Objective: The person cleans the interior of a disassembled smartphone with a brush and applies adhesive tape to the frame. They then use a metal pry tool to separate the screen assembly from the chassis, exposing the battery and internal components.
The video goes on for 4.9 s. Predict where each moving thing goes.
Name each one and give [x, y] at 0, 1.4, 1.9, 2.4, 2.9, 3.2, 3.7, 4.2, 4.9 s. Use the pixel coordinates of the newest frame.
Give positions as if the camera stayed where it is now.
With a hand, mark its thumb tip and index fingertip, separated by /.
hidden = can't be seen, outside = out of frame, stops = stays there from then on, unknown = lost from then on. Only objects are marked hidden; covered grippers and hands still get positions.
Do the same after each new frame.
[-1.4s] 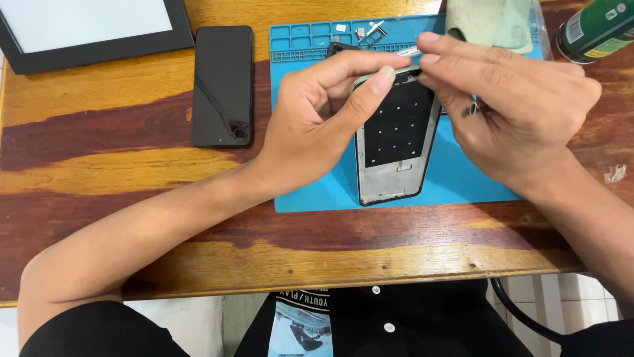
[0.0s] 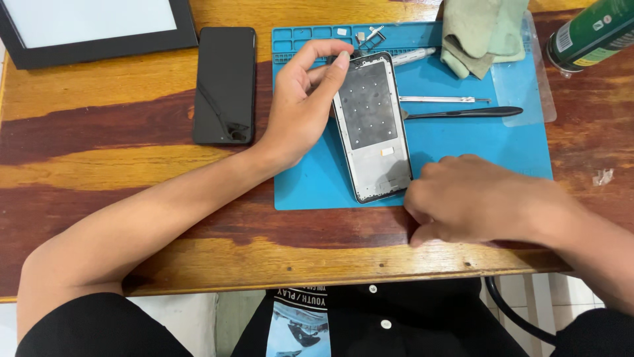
disassembled smartphone frame: [372, 127] [394, 136] [392, 139] [390, 139] [391, 137] [391, 138] [396, 137] [397, 139] [386, 161]
tiny thin black strip: hidden hidden [404, 104] [406, 100] [402, 96] [401, 100] [409, 79] [406, 78] [387, 93]
left hand: [345, 63]/[354, 53] [393, 103]/[404, 72] [392, 106]/[397, 102] [387, 105]/[392, 99] [388, 102]/[393, 98] [389, 105]/[393, 98] [391, 104]/[380, 34] [388, 91]/[403, 71] [375, 88]/[388, 87]
right hand: [412, 253]/[435, 231] [421, 96]/[444, 52] [415, 111]/[439, 57] [422, 107]/[432, 59] [416, 103]/[419, 99] [412, 107]/[419, 98] [420, 83]/[431, 74] [423, 76]/[430, 70] [402, 96]/[400, 87]

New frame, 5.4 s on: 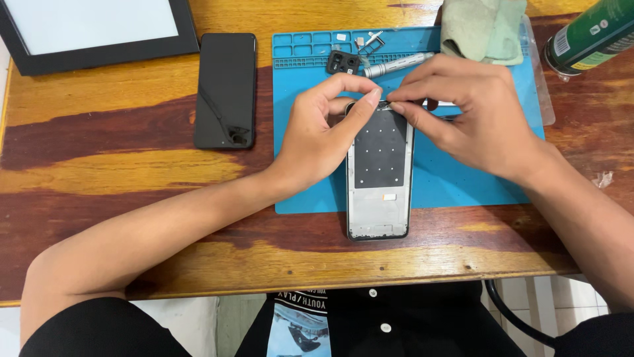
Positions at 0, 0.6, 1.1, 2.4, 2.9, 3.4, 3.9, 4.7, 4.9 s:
disassembled smartphone frame: [379, 169] [377, 167] [380, 170] [387, 186] stops
left hand: [375, 101]/[380, 97] [370, 99]/[381, 99] [377, 114]/[383, 96] [391, 136]/[388, 110] [393, 136]/[390, 103] [400, 145]/[388, 105] [403, 147]/[388, 110] [397, 135]/[393, 111] [394, 128]/[390, 104]
right hand: [401, 109]/[394, 96] [400, 118]/[388, 102] [405, 121]/[394, 106] [417, 129]/[413, 120] [416, 131]/[414, 126] [419, 128]/[417, 123] [418, 132]/[419, 126] [425, 125]/[415, 119] [421, 127]/[411, 119]

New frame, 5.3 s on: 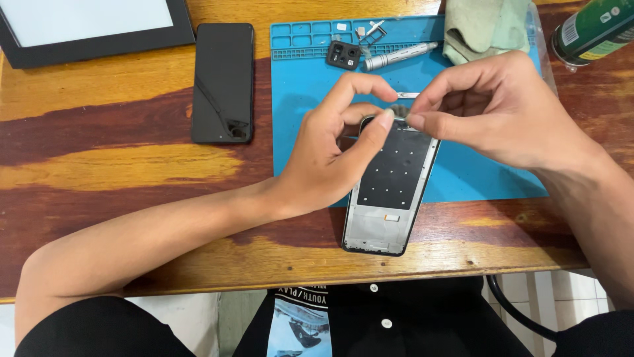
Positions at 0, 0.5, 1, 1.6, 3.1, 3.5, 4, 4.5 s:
disassembled smartphone frame: [389, 184] [385, 185] [378, 183] [386, 193] [372, 177] [372, 179] stops
black-handled cleaning brush: [399, 110] [399, 110] [399, 110] [427, 103] [472, 99] [474, 104] [481, 104] [465, 106]
left hand: [388, 122]/[388, 103] [381, 117]/[383, 105] [367, 109]/[372, 100] [396, 144]/[393, 113] [377, 109]/[387, 128] [391, 126]/[394, 128] stops
right hand: [419, 122]/[412, 115] [422, 115]/[412, 112] [452, 72]/[449, 62] [443, 112]/[442, 96] [447, 103]/[436, 82] [416, 113]/[457, 94] [417, 123]/[458, 100] [411, 120]/[455, 95]

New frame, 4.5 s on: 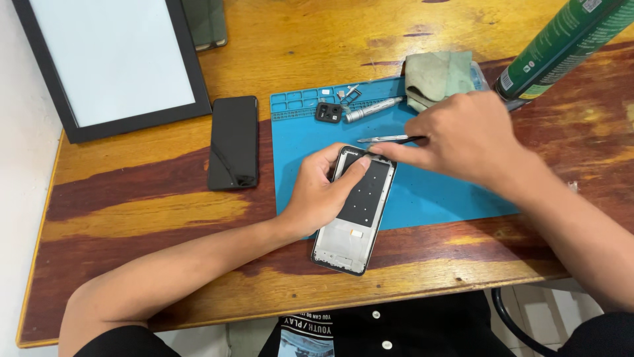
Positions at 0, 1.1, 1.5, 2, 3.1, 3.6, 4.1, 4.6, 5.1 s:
disassembled smartphone frame: [354, 209] [363, 213] [355, 212] [349, 205] [335, 170] [338, 175] [343, 180] [344, 185] [344, 186]
black-handled cleaning brush: [411, 140] [392, 92] [409, 156] [418, 129] [386, 191] [389, 190] [400, 111] [426, 112] [417, 114]
left hand: [366, 163]/[368, 165] [369, 180]/[371, 174] [360, 168]/[364, 168] [352, 152]/[357, 155] [309, 112]/[327, 132] [316, 120]/[331, 133] [341, 132]/[349, 136] [344, 136]/[359, 135] [342, 132]/[354, 144]
right hand: [379, 155]/[414, 133] [397, 97]/[396, 91] [388, 166]/[373, 144] [387, 129]/[388, 128] [365, 215]/[350, 216] [360, 209]/[356, 193] [380, 118]/[384, 132] [387, 110]/[386, 112] [387, 122]/[378, 109]

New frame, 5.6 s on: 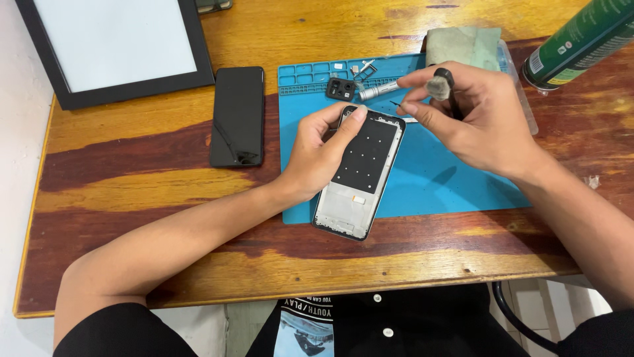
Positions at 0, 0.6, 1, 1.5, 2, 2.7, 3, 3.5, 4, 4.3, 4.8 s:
black-handled cleaning brush: [450, 97] [424, 135] [419, 146] [424, 146] [428, 148] [426, 140] [424, 139] [425, 137] [423, 144] [425, 134] [423, 142]
left hand: [360, 114]/[371, 128] [364, 114]/[374, 124] [365, 113]/[372, 126] [363, 111]/[368, 130] [361, 110]/[362, 134] [348, 108]/[362, 127] [355, 109]/[361, 133] [363, 122]/[373, 129] [364, 119]/[372, 127] [365, 116]/[373, 125] [357, 110]/[369, 128]
right hand: [413, 108]/[407, 89] [415, 133]/[383, 95] [391, 123]/[378, 107] [411, 133]/[387, 112] [389, 132]/[385, 115] [405, 141]/[382, 118] [406, 143]/[377, 116] [408, 145]/[377, 115] [410, 138]/[380, 115] [409, 134]/[385, 115] [411, 140]/[383, 118]

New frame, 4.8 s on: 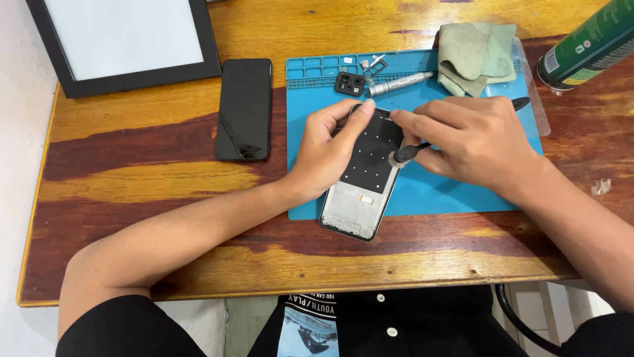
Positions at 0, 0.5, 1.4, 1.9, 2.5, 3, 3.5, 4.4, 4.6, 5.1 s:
disassembled smartphone frame: [363, 172] [362, 171] [363, 172] [361, 173] [362, 174] [363, 179] [368, 181] [372, 187] [375, 190] [375, 192]
black-handled cleaning brush: [436, 142] [436, 143] [437, 141] [435, 139] [436, 143] [438, 139] [446, 119] [446, 123] stops
left hand: [369, 107]/[380, 126] [376, 115]/[382, 122] [380, 120]/[385, 123] [372, 110]/[384, 122] [378, 114]/[382, 128] [378, 119]/[384, 130] [381, 123]/[387, 134] [368, 122]/[378, 147] [373, 129]/[388, 144] [377, 133]/[391, 141]
right hand: [423, 140]/[395, 117] [424, 138]/[396, 118] [426, 139]/[400, 117] [421, 140]/[397, 117] [418, 138]/[400, 121] [411, 135]/[404, 114] [410, 125]/[408, 134] [406, 129]/[415, 144] [405, 129]/[423, 149] [405, 137]/[422, 152]

